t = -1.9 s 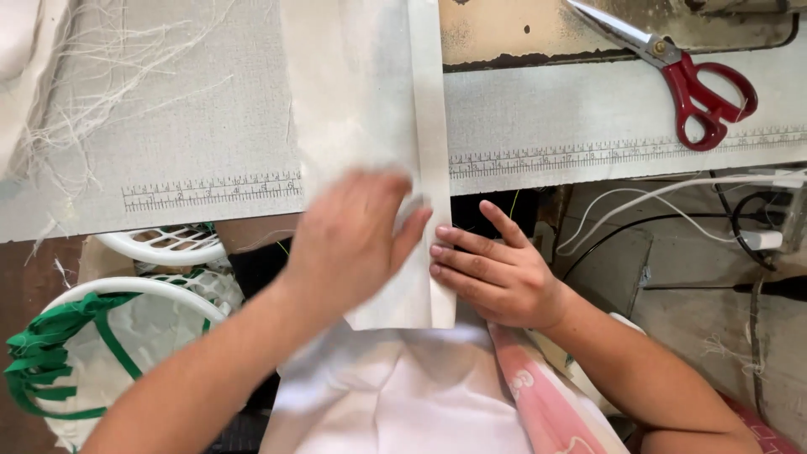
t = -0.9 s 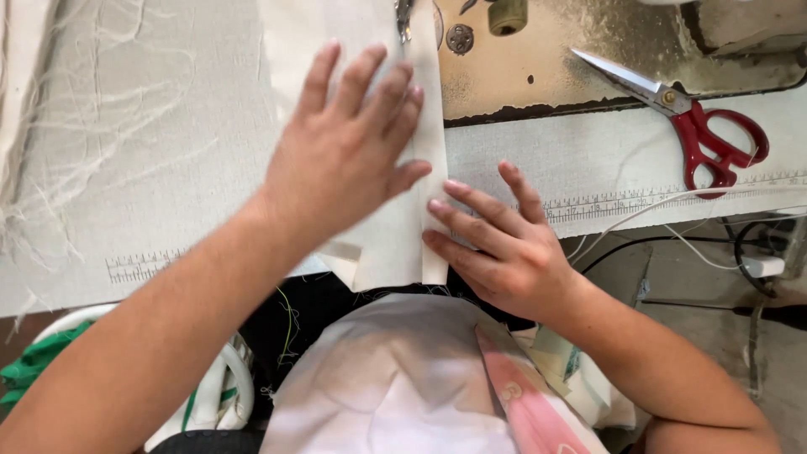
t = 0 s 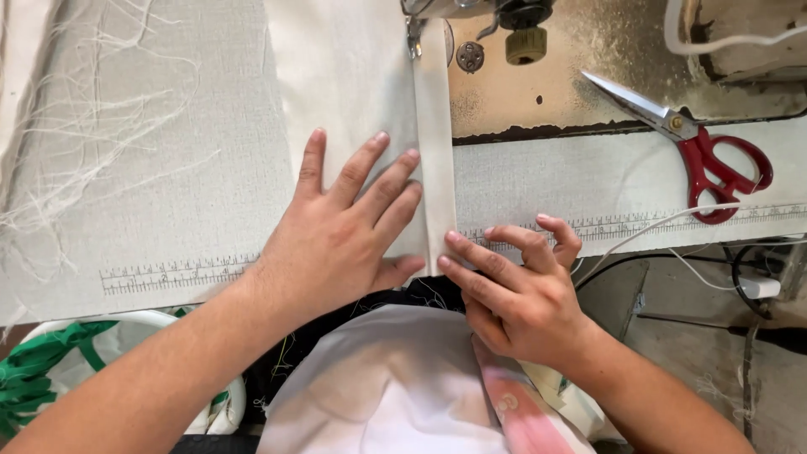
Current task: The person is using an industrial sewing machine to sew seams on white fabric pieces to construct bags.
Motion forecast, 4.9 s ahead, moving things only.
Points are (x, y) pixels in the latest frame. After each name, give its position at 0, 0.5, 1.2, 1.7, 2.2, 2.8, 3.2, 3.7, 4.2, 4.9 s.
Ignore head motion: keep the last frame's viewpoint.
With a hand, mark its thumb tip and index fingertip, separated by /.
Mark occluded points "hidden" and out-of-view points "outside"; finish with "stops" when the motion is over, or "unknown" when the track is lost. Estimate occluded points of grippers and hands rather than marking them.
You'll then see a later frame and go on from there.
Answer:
white fabric piece: (363, 107) (355, 44) (382, 4) (331, 10) stops
white fabric piece: outside outside outside outside (61, 101) (364, 227) (376, 227) (345, 222) (354, 217) (355, 219)
left hand: (427, 263)/(416, 186) (420, 185)/(402, 99) (420, 42)/outside outside (119, 83)/(125, 101) (276, 159)/(300, 71) (254, 132)/(301, 82) (193, 93)/(207, 114) (236, 123)/(236, 112) (218, 96)/(226, 121)
right hand: (466, 282)/(439, 263) (464, 212)/(432, 189) (465, 94)/(427, 64) (597, 448)/(529, 409) (453, 291)/(424, 267) (503, 236)/(515, 226) (516, 226)/(548, 222) (556, 175)/(543, 191) (532, 196)/(542, 186) (565, 192)/(551, 201)

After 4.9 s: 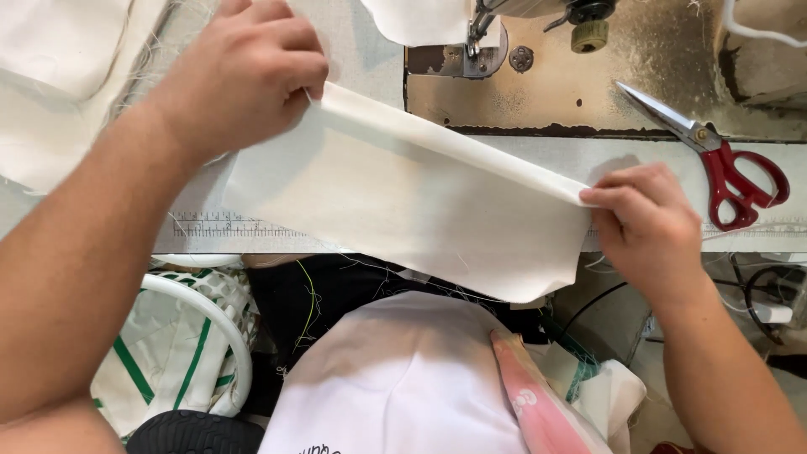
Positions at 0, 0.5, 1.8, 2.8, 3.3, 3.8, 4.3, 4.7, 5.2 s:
white fabric piece: (403, 199) (401, 211) (433, 134) (427, 216) (446, 211) (446, 150) (437, 131) (436, 132) (433, 91)
left hand: (302, 74)/(306, 97) (331, 83)/(310, 78) (476, 147)/(474, 75) (461, 318)/(443, 302) (475, 234)/(476, 173) (479, 202)/(473, 147) (458, 181)/(478, 133) (484, 230)/(476, 158) (466, 239)/(459, 161)
right hand: (600, 191)/(587, 198) (551, 252)/(538, 250) (472, 126)/(476, 57) (475, 299)/(465, 295) (485, 311)/(468, 297) (501, 285)/(472, 268) (501, 238)/(484, 230) (499, 257)/(482, 248) (506, 258)/(474, 243)

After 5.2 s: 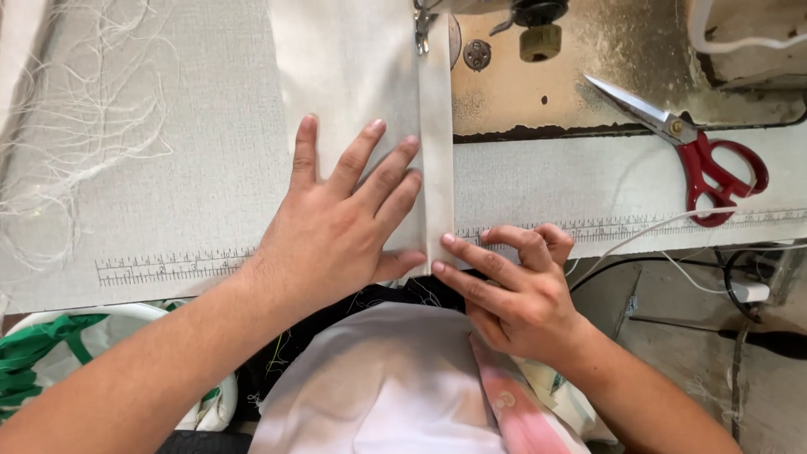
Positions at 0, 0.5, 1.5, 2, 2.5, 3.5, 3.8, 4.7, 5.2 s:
white fabric piece: (366, 107) (366, 37) outside (352, 15) stops
white fabric piece: outside outside outside outside (371, 206) (362, 209) (354, 208) (362, 212) (359, 214)
left hand: (428, 258)/(415, 172) (427, 200)/(406, 94) (317, 13)/outside outside (407, 222)/(371, 132) (225, 132)/(229, 141) (217, 123)/(225, 110) (221, 96)/(212, 126) (347, 136)/(246, 84)
right hand: (470, 279)/(435, 265) (476, 214)/(436, 196) (505, 130)/(459, 106) outside/(796, 298) (550, 171)/(547, 148) (562, 214)/(528, 209) (536, 201)/(544, 187) (552, 215)/(555, 213) (493, 290)/(483, 297)

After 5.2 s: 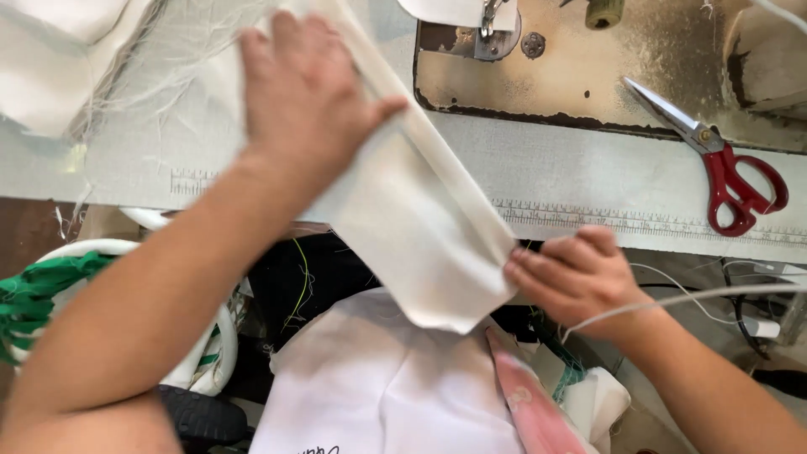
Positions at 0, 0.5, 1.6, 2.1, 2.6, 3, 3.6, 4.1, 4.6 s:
white fabric piece: (397, 189) (434, 197) (430, 134) (423, 161) (435, 180) (449, 158) (454, 102) (445, 121) (455, 87)
left hand: (413, 99)/(333, 43) (486, 176)/(483, 100) (482, 140)/(485, 51) (451, 313)/(433, 287) (464, 258)/(448, 248) (480, 204)/(475, 136) (486, 154)/(488, 97) (480, 184)/(482, 140) (485, 199)/(487, 125)
right hand: (520, 264)/(510, 269) (524, 267)/(521, 250) (480, 101)/(497, 34) (537, 261)/(537, 257) (473, 311)/(456, 296) (484, 303)/(465, 292) (489, 236)/(471, 222) (492, 257)/(475, 245) (492, 237)/(480, 223)

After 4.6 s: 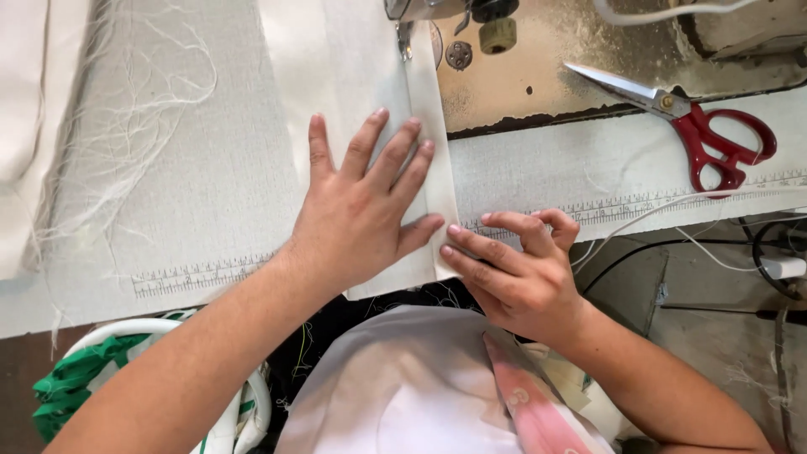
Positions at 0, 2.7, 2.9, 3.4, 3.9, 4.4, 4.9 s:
white fabric piece: (366, 132) (339, 29) stops
white fabric piece: (20, 86) (20, 86) (39, 94) (367, 203) (381, 204) (384, 210) (375, 216)
left hand: (444, 220)/(427, 143) outside outside (389, 242)/(347, 153) (263, 134)/(292, 101) (228, 139)/(236, 169) (237, 179)/(254, 157)
right hand: (457, 262)/(442, 250) (434, 199)/(427, 153) (435, 204)/(429, 157) (453, 249)/(447, 217) (515, 196)/(517, 181) (554, 161)/(539, 180) (542, 201)/(549, 194)

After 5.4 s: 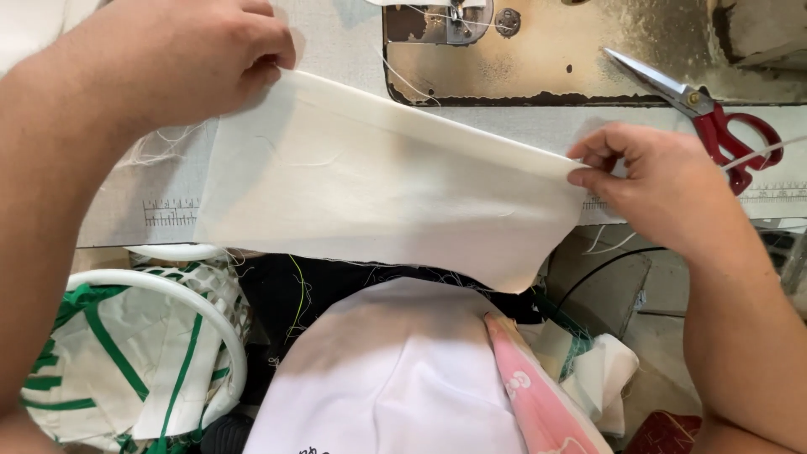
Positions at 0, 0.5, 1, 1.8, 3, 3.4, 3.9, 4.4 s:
white fabric piece: (391, 179) (380, 196) (374, 216) (399, 149) (406, 146) (405, 145) (405, 154) (415, 190)
left hand: (262, 59)/(275, 73) (260, 71)/(256, 111) (399, 177)/(356, 110) (461, 132)/(458, 55) (462, 89)/(457, 38) (462, 92)/(461, 48) (444, 290)/(427, 283) (465, 178)/(454, 151)
right hand: (581, 177)/(582, 170) (567, 209)/(561, 217) (483, 303)/(474, 299) (460, 111)/(466, 48) (459, 101)/(467, 38) (461, 93)/(466, 22) (517, 229)/(499, 218) (485, 277)/(458, 265)

